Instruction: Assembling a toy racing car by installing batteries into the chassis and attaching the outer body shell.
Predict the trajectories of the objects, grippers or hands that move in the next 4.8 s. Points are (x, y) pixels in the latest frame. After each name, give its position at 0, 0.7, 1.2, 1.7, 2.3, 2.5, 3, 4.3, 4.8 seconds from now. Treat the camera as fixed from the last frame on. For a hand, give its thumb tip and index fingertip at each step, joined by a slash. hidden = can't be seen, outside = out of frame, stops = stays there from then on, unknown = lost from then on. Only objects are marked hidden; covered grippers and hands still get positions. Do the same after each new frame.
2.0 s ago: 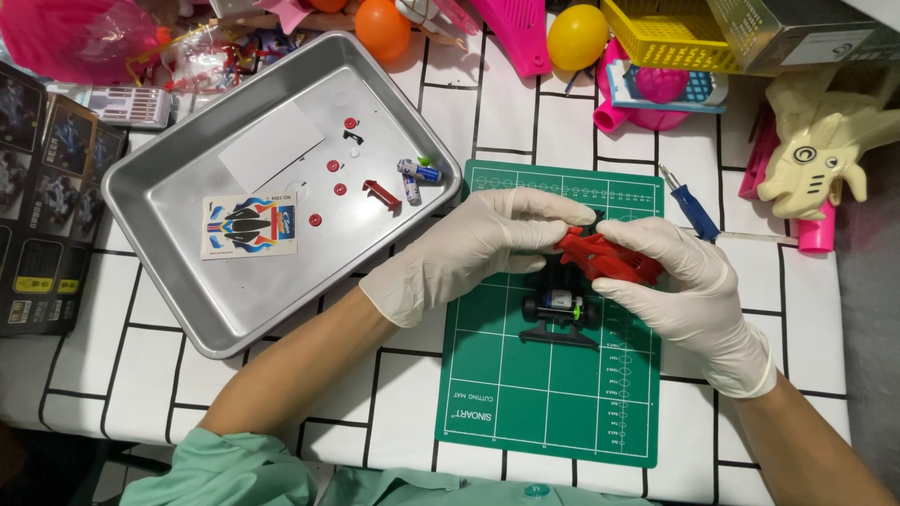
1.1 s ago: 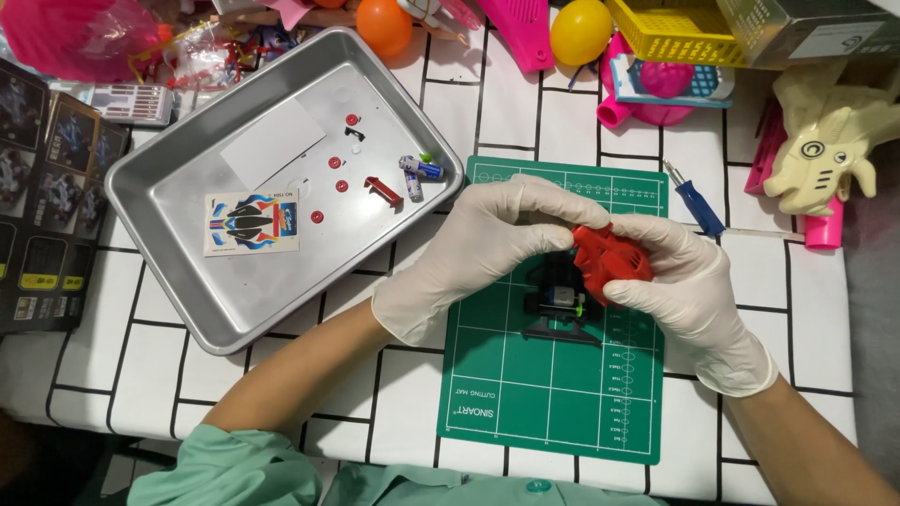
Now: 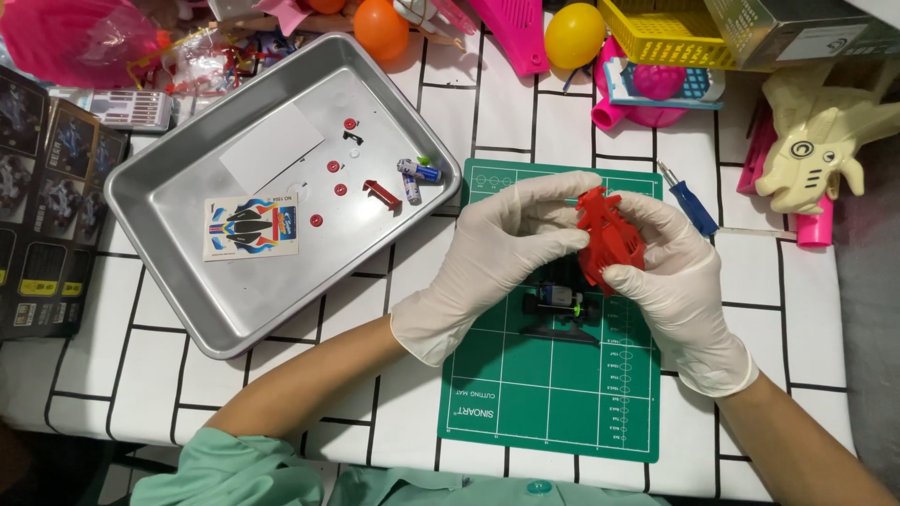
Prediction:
red toy car body shell: (609, 239) (571, 245) (575, 256) (573, 266) (567, 269) (569, 263) (567, 259) (567, 274) (567, 274)
left hand: (588, 240)/(590, 182) (558, 203)/(565, 169) (568, 213)/(572, 181) (574, 336)/(560, 190) (566, 333)/(555, 205) (568, 326)/(554, 201) (574, 292)/(556, 182) (564, 318)/(559, 203) (560, 324)/(567, 212)
right hand: (609, 272)/(622, 200) (578, 312)/(601, 186) (589, 319)/(594, 193) (589, 334)/(585, 215) (586, 329)/(580, 220) (587, 324)/(582, 216) (584, 323)/(579, 214) (585, 338)/(575, 230) (587, 339)/(578, 223)

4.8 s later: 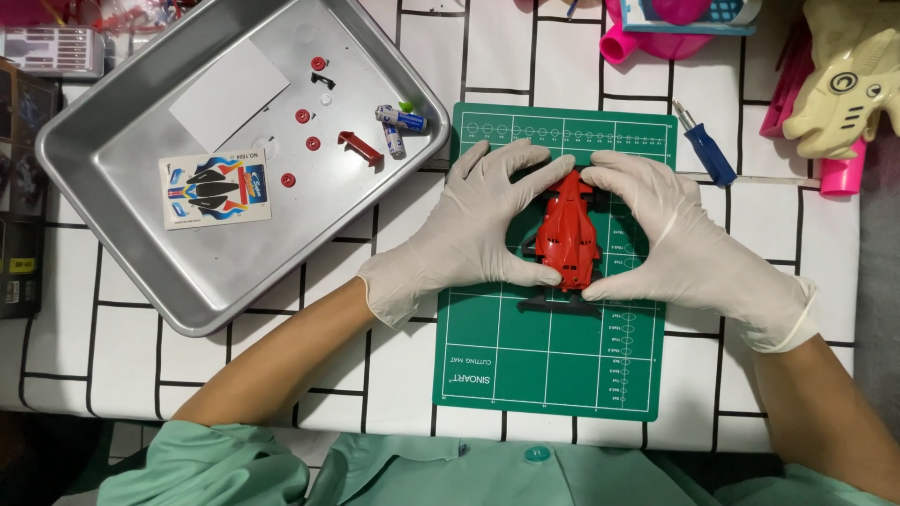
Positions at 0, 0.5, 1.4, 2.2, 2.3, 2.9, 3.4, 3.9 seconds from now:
left hand: (560, 288)/(569, 164) (560, 293)/(560, 149) (539, 314)/(560, 140) (547, 308)/(561, 149) (547, 310)/(561, 146) (557, 290)/(557, 139) (562, 284)/(556, 141) (561, 284)/(559, 139)
right hand: (588, 303)/(582, 175) (574, 316)/(578, 163) (566, 309)/(579, 158) (568, 309)/(581, 162) (570, 308)/(578, 160) (576, 298)/(577, 159) (578, 281)/(572, 164) (578, 281)/(571, 163)

